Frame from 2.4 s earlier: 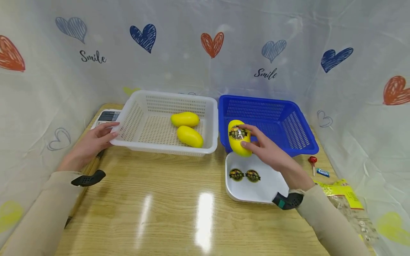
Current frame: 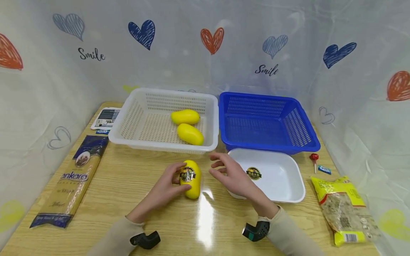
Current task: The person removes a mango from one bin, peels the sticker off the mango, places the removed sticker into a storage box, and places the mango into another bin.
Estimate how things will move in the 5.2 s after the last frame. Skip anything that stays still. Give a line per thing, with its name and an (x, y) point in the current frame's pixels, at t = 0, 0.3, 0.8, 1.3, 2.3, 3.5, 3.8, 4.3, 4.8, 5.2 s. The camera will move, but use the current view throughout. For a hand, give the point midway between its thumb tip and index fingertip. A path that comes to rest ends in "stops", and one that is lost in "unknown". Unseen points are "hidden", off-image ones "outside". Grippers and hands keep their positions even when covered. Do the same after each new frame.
yellow mango: (191, 179) (193, 179) (193, 179) (194, 179) (194, 180) (194, 180) (195, 179) (198, 187) (191, 185) (193, 191)
round black and gold sticker: (187, 175) (191, 174) (191, 175) (192, 173) (272, 174) stops
left hand: (187, 175) (191, 174) (192, 174) (193, 174) (193, 174) (193, 175) (194, 174) (193, 179) (150, 148) (117, 127)
right hand: (208, 162) (200, 168) (196, 172) (196, 167) (269, 172) (267, 174) (252, 170) (202, 182) (188, 188) (188, 194)

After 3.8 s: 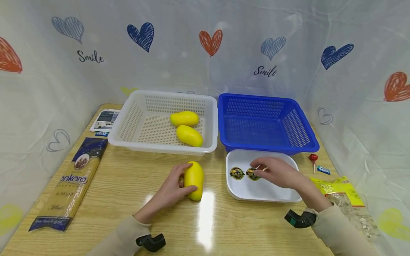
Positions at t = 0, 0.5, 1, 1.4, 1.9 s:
yellow mango: (194, 181) (198, 188) (190, 186) (192, 192) (177, 154)
left hand: (193, 175) (193, 181) (150, 149) (117, 128) (117, 129)
right hand: (251, 171) (201, 184) (187, 189) (187, 195) (174, 154)

